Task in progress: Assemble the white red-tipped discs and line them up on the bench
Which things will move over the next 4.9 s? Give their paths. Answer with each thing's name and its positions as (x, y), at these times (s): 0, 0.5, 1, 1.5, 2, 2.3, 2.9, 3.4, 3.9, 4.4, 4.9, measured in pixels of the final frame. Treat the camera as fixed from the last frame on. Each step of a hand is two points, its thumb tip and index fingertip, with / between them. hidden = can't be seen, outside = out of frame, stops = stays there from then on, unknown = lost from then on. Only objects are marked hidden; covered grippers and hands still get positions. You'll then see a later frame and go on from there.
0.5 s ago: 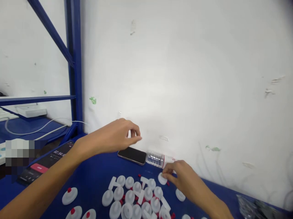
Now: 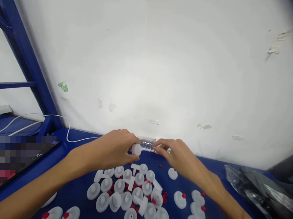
white disc with red tip: (136, 149) (137, 156) (139, 155) (141, 151) (158, 168) (160, 173) (161, 181) stops
white disc with red tip: (136, 167) (136, 167) (136, 167) (136, 167) (136, 167) (136, 167) (136, 166) (137, 159) (141, 160) (142, 169) (172, 191)
small red tip: hidden hidden hidden hidden hidden hidden hidden hidden (150, 170) (146, 178) (169, 186)
left hand: (138, 156)/(134, 156) (133, 161)/(132, 163) (142, 164)/(134, 162) (146, 159)/(141, 161) (133, 162)/(141, 156) (134, 165)/(140, 161) (136, 170)/(138, 168) (136, 160)/(136, 162) (141, 162)/(141, 161) (144, 168)/(146, 170) (145, 178)/(149, 178)
right hand: (156, 150)/(152, 151) (164, 165)/(157, 166) (146, 150)/(143, 150) (149, 152)/(146, 150) (158, 164)/(156, 169) (164, 172)/(159, 175) (172, 198)/(173, 199) (170, 174)/(166, 175) (148, 170)/(149, 166) (146, 178)/(144, 170) (174, 191)/(168, 183)

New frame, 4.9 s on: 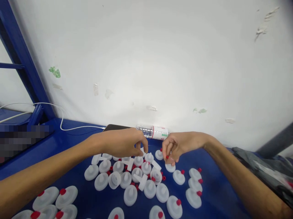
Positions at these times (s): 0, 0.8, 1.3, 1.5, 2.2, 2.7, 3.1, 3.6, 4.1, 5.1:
white disc with red tip: (156, 165) (156, 165) (156, 165) (156, 165) (156, 165) (156, 165) (156, 165) (156, 165) (156, 165) (142, 144)
small red tip: (168, 158) (152, 149) (151, 152) stops
left hand: (144, 155)/(147, 157) (141, 152)/(145, 154) (140, 153)/(144, 155) (141, 153)/(145, 154) (141, 153)/(143, 154) (143, 150)/(144, 153) (143, 150)/(143, 152) (143, 150)/(143, 153) (144, 150)/(143, 154) (151, 150)/(148, 152)
right hand: (172, 165)/(166, 161) (151, 156)/(154, 152) (152, 156)/(150, 156) (151, 160)/(148, 152) (167, 159)/(163, 164) (169, 151)/(165, 154) (171, 158)/(175, 160) (169, 159)/(170, 160) (155, 159)/(165, 161) (171, 164)/(165, 168)

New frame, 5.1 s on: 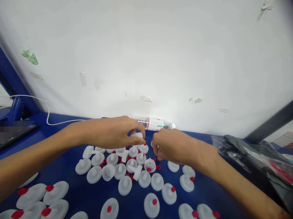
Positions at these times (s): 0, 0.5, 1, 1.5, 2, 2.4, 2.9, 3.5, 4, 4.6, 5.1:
white disc with red tip: (137, 136) (136, 138) (138, 137) (137, 135) (136, 129) (138, 129) (156, 154) (154, 155) stops
left hand: (145, 141)/(143, 144) (141, 151)/(142, 139) (143, 150)/(140, 138) (143, 148)/(142, 138) (144, 144)/(148, 131) (147, 143)/(156, 122) (148, 125)/(149, 121) (147, 130)/(148, 130) (139, 138)/(142, 137) (139, 144)/(140, 143) (136, 140)/(137, 144)
right hand: (166, 154)/(160, 157) (156, 150)/(154, 152) (146, 145)/(147, 149) (145, 140)/(150, 148) (140, 127)/(144, 132) (141, 124)/(143, 133) (151, 149)/(156, 156) (152, 149)/(154, 152) (156, 147)/(154, 150) (167, 165)/(166, 172) (168, 150)/(167, 158)

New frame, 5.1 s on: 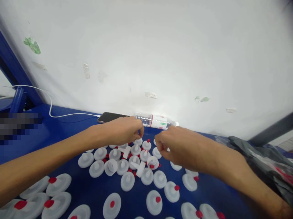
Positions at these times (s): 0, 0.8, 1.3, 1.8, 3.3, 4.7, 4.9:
white disc with red tip: (138, 141) (148, 115) (142, 122) (146, 125) (146, 136) stops
left hand: (139, 137)/(140, 140) (153, 116)/(144, 124) (154, 117)/(151, 119) (146, 111)/(140, 118) (84, 119)/(81, 126) (100, 124)/(99, 133) (100, 124)/(100, 131)
right hand: (171, 148)/(170, 156) (150, 116)/(154, 115) (148, 122)/(148, 120) (149, 122)/(149, 124) (199, 105)/(203, 114) (173, 128)/(180, 142) (174, 126)/(181, 140)

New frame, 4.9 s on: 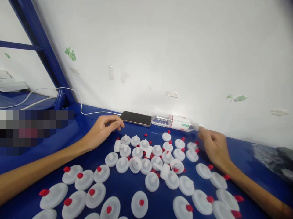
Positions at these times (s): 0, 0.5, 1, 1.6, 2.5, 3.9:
left hand: (124, 122)/(123, 128) (117, 122)/(118, 128) stops
right hand: (200, 128)/(209, 144) (186, 137)/(185, 140) (180, 163)/(175, 161) (185, 159)/(179, 159) (195, 173)/(190, 177) (196, 185)/(190, 189)

